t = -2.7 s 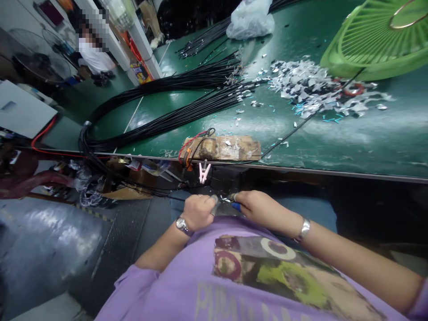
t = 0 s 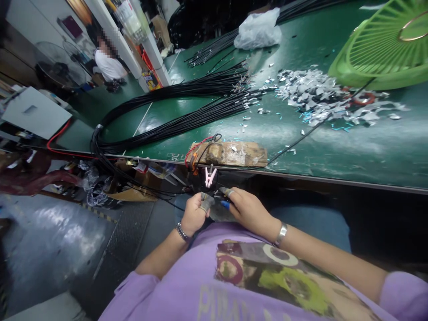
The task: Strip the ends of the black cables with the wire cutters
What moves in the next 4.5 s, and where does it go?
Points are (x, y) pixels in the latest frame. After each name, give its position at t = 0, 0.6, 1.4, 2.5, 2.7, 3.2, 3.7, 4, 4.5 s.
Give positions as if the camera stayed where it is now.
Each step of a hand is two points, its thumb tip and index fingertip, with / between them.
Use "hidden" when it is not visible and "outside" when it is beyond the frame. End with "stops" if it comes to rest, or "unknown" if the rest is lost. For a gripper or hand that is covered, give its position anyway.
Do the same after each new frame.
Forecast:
left hand: (214, 197)/(208, 207) (216, 199)/(211, 207) (213, 204)/(214, 207) (212, 207)/(214, 206) (211, 209)/(214, 206) (218, 201)/(215, 207) (222, 203)/(216, 209) (214, 201)/(217, 200) (214, 201)/(216, 198)
right hand: (230, 201)/(224, 201) (229, 201)/(229, 207) (234, 203)/(232, 209) (237, 205)/(230, 206) (237, 205)/(230, 206) (235, 204)/(229, 206) (230, 203)/(227, 208) (226, 205)/(224, 209) (225, 204)/(228, 211)

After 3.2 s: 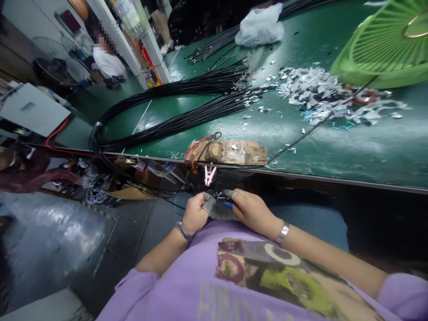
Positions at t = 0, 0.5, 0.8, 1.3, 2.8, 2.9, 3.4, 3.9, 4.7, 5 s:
left hand: (217, 199)/(214, 205) (222, 201)/(215, 208) (214, 199)/(216, 199) (213, 200)/(215, 196) (215, 200)/(217, 197) (214, 200)/(216, 197) (213, 198)/(217, 192) (215, 193)/(215, 197) (219, 201)/(210, 207) (221, 204)/(212, 210)
right hand: (235, 202)/(229, 204) (229, 202)/(227, 206) (225, 204)/(224, 208) (224, 202)/(227, 210) (225, 201)/(227, 207) (224, 200)/(229, 208) (223, 199)/(231, 208) (224, 199)/(232, 210) (231, 206)/(216, 201) (226, 204)/(222, 200)

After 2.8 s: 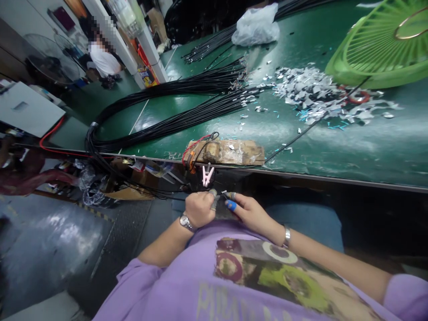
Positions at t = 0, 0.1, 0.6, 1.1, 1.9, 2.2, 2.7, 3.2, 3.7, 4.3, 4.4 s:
small black wire cutters: (228, 199) (228, 199) (229, 197) (228, 198) (226, 202) (229, 201) (235, 192) (230, 203) (237, 195) (228, 195) (231, 193)
thin black cable: (174, 199) (174, 199) (174, 198) (173, 198) (167, 205) (168, 205) (173, 199) (172, 202) (173, 200) (175, 199) (177, 200)
left hand: (213, 201)/(215, 197) (212, 200)/(214, 197) (211, 198)/(215, 192) (213, 193)/(213, 197) (217, 202)/(208, 207) (219, 204)/(210, 210) (215, 205)/(214, 206) (215, 210)/(211, 213) (220, 207)/(216, 212) (226, 218)/(219, 220) (226, 218)/(221, 220)
right hand: (223, 201)/(225, 207) (222, 201)/(227, 208) (221, 199)/(229, 208) (222, 199)/(230, 210) (229, 206)/(214, 201) (224, 204)/(220, 200) (224, 201)/(228, 196) (230, 210)/(222, 207) (226, 203)/(230, 200) (224, 210)/(225, 204) (225, 207)/(230, 203)

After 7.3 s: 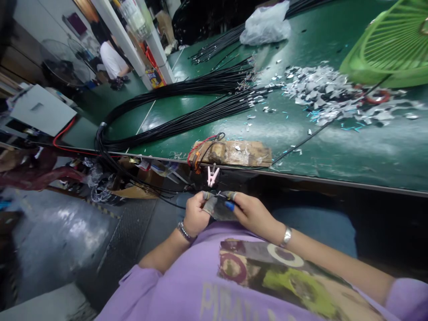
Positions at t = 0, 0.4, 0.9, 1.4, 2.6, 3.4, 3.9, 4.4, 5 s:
small black wire cutters: (229, 201) (232, 204) (232, 203) (235, 194) (241, 197) (239, 196) (231, 199) (228, 203) (227, 199)
left hand: (215, 199)/(215, 203) (211, 204)/(214, 203) (212, 205)/(214, 204) (216, 207)/(219, 205) (224, 200)/(219, 209) (224, 201)/(217, 208) (219, 195)/(215, 202) stops
right hand: (229, 203)/(226, 207) (233, 207)/(233, 213) (234, 205)/(232, 211) (227, 200)/(234, 204) (225, 202)/(225, 204) (223, 196)/(225, 200) (229, 202)/(223, 200) (230, 204)/(225, 204) (229, 202)/(224, 205)

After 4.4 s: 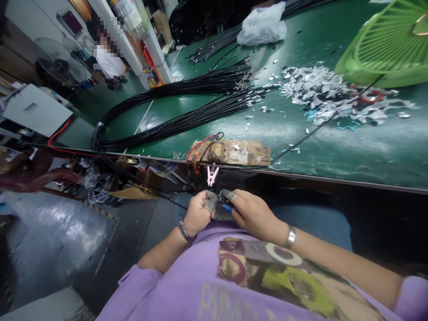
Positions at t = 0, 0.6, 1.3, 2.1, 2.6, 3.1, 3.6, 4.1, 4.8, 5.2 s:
small black wire cutters: (227, 202) (226, 198) (228, 199) (240, 217) (240, 218) (237, 207) (234, 200) (236, 205) (239, 203) (233, 199)
left hand: (220, 197)/(215, 204) (219, 197)/(215, 203) (216, 194)/(213, 199) (211, 202)/(212, 200) (210, 200)/(212, 198) (211, 197)/(213, 193) (218, 202)/(221, 199) (220, 206)/(223, 199) (223, 212)/(220, 212) (221, 206)/(219, 208)
right hand: (229, 204)/(225, 204) (228, 201)/(223, 205) (227, 201)/(226, 207) (221, 199)/(229, 207) (219, 200)/(228, 208) (220, 201)/(228, 204) (219, 204)/(227, 205) (227, 206)/(234, 212) (230, 212)/(234, 215) (229, 202)/(233, 202)

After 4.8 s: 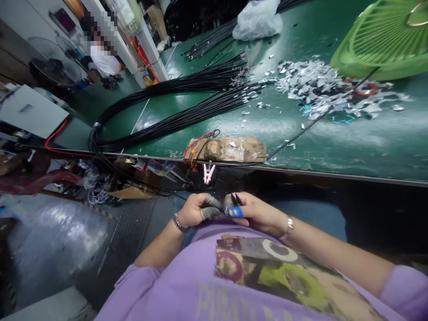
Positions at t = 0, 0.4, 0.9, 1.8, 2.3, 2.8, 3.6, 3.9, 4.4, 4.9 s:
small black wire cutters: (236, 201) (231, 197) (239, 190) (246, 189) (241, 196) (239, 196) (238, 191) (234, 198) (238, 192) (234, 200)
thin black cable: (178, 196) (177, 206) (175, 205) (168, 207) (173, 206) (175, 203) stops
left hand: (220, 209)/(218, 209) (219, 203)/(217, 205) (223, 197)/(215, 204) (215, 200)/(207, 206) (223, 204)/(215, 209) (222, 205)/(216, 209) (220, 201)/(217, 203) (221, 200)/(216, 203) (223, 204)/(218, 206) (223, 213)/(215, 214)
right hand: (227, 209)/(232, 212) (227, 199)/(231, 199) (222, 195)/(231, 198) (230, 189)/(235, 194) (223, 198)/(230, 204) (222, 201)/(230, 206) (221, 193)/(227, 198) (218, 203)/(227, 204) (221, 198)/(230, 202) (221, 210)/(228, 211)

